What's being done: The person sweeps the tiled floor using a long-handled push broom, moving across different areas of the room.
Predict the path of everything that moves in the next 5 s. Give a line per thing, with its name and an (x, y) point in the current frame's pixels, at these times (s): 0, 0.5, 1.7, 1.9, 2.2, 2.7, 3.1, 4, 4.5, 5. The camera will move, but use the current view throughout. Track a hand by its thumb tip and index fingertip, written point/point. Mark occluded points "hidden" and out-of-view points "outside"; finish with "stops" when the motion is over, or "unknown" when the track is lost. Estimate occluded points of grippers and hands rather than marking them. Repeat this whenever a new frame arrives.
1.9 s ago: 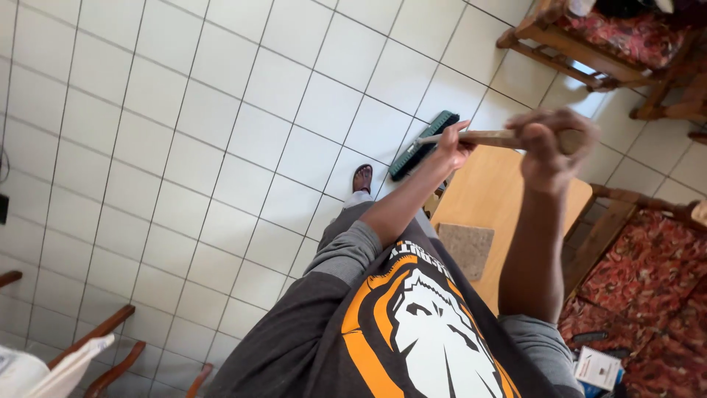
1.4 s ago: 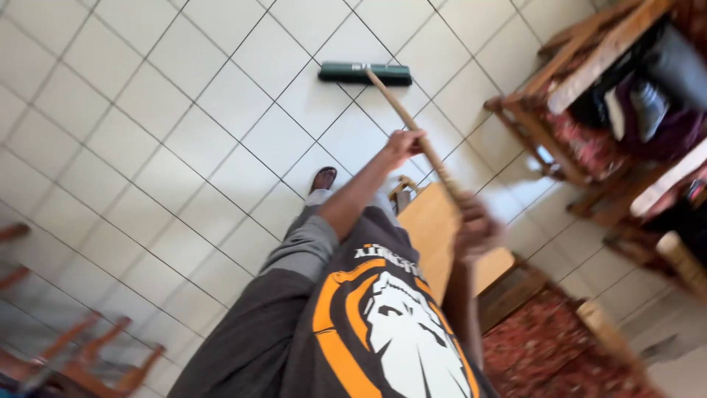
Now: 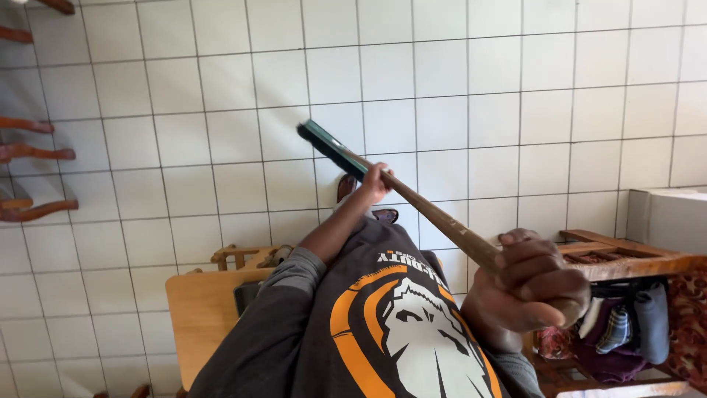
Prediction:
green push broom with wooden handle: (398, 186) (321, 157) (375, 92) (408, 66) (437, 35) (470, 15) (389, 31) outside outside outside
left hand: (386, 163)/(387, 167) (319, 143)/(320, 147) (376, 105)/(376, 115) (408, 75)/(416, 83) (412, 52)/(444, 58) (450, 24)/(477, 40) (376, 51)/(377, 58) (311, 29)/(312, 36) outside outside
right hand: (553, 313)/(524, 288) (369, 176)/(369, 184) (404, 60)/(418, 69) (397, 68)/(415, 74) (401, 82)/(402, 85) (450, 32)/(471, 51) outside outside outside outside

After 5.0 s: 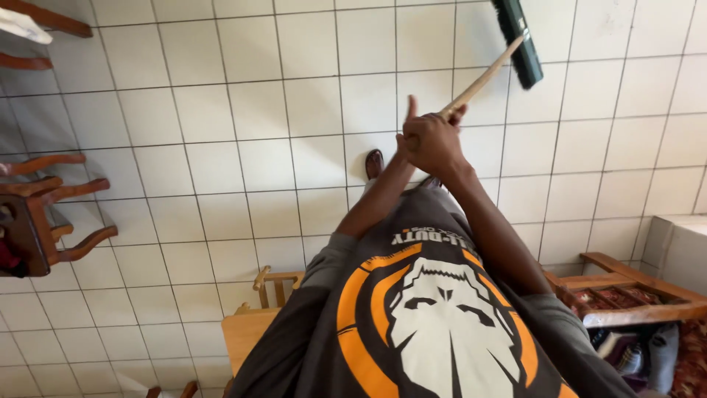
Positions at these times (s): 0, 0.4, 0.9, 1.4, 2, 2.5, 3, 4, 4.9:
green push broom with wooden handle: (464, 97) (416, 141) (263, 142) (262, 87) outside outside outside outside outside
left hand: (416, 104)/(461, 113) (407, 112)/(428, 124) (278, 123)/(285, 129) (285, 83)/(293, 93) (420, 8)/(422, 19) outside outside outside outside
right hand: (402, 139)/(411, 145) (423, 214)/(435, 233) (311, 140)/(317, 145) (297, 66)/(314, 77) outside outside/(404, 7) outside outside outside

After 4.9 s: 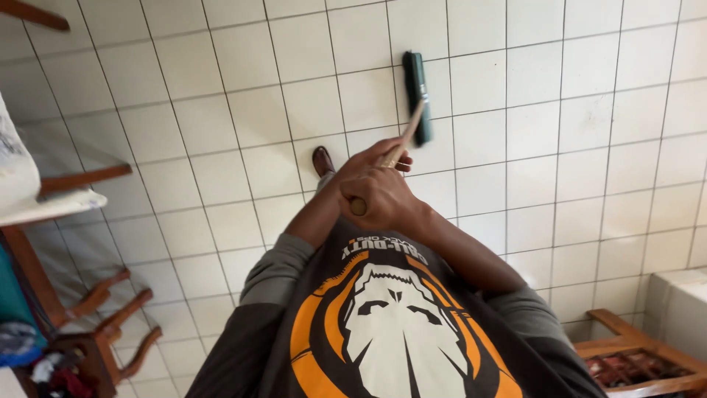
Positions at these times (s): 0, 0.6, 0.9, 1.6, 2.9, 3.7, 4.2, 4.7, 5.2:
green push broom with wooden handle: (410, 130) (414, 112) (341, 148) (175, 132) outside outside (87, 23) outside outside
left hand: (387, 150)/(405, 147) (367, 125)/(396, 142) (367, 123)/(382, 148) (209, 121)/(217, 125) outside/(369, 15) (235, 13)/(243, 22) (133, 46)/(144, 43) (195, 6)/(207, 17) outside
right hand: (344, 200)/(360, 208) (339, 156)/(344, 161) (281, 232)/(306, 244) (192, 130)/(201, 137) (320, 18)/(327, 22) outside outside outside outside

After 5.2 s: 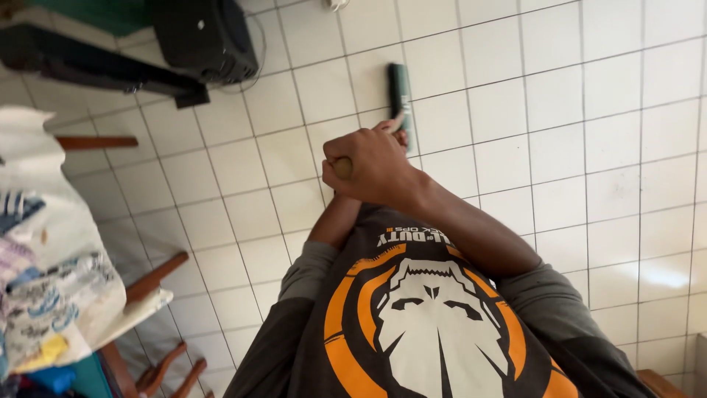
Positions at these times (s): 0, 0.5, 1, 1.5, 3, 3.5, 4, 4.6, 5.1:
green push broom with wooden handle: (395, 122) (480, 95) (427, 61) (285, 35) outside outside outside outside outside
left hand: (387, 127)/(400, 128) (416, 97)/(448, 108) (428, 58)/(442, 90) (318, 55)/(317, 60) outside outside outside outside outside
right hand: (332, 164)/(350, 171) (405, 125)/(411, 123) (363, 68)/(385, 84) outside/(328, 16) outside outside outside outside outside

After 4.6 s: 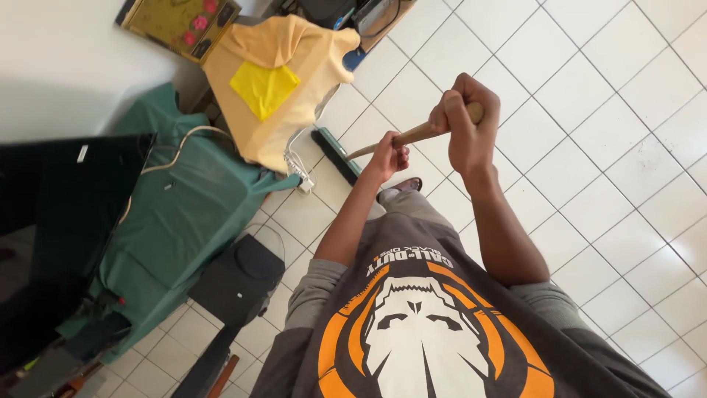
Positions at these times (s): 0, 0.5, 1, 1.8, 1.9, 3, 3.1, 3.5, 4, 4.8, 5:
green push broom with wooden handle: (400, 139) (442, 78) (447, 31) (409, 34) (419, 26) (407, 122) (389, 154) (419, 159) (495, 157) (454, 216) (490, 196)
left hand: (397, 132)/(398, 145) (439, 89)/(440, 100) (441, 73)/(438, 82) (411, 89)/(408, 95) (419, 78)/(416, 84) (403, 158)/(397, 166) (392, 173)/(386, 179) (410, 177)/(401, 184) (468, 178)/(457, 193) (473, 202)/(471, 198) (475, 229)/(479, 222)
right hand: (451, 94)/(453, 114) (439, 91)/(441, 102) (361, 78)/(374, 90) (369, 64)/(363, 99) (364, 81)/(357, 105) (370, 199)/(350, 200) (370, 192)/(346, 197) (349, 223)/(340, 226) (429, 216)/(424, 212) outside (411, 327)/(426, 330)

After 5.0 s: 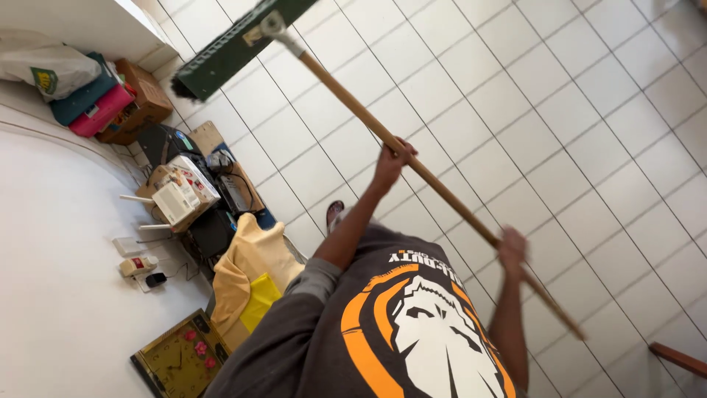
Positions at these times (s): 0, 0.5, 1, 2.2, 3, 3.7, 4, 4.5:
green push broom with wooden handle: (381, 133) (398, 68) (386, 118) (395, 92) (414, 96) (403, 92) (402, 95) (398, 101)
left hand: (408, 150)/(403, 144) (407, 178)/(409, 167) (376, 187)/(373, 159) (370, 98)/(388, 47) (399, 109)/(407, 67) (379, 110)/(390, 63) (383, 111)/(391, 65) (384, 115)/(385, 69)
right hand: (499, 225)/(505, 210) (401, 83)/(397, 57) (380, 138)/(381, 131) (386, 118)/(393, 113) (407, 132)/(408, 134) (394, 128)/(403, 131) (397, 127)/(399, 133) (394, 131)/(393, 137)

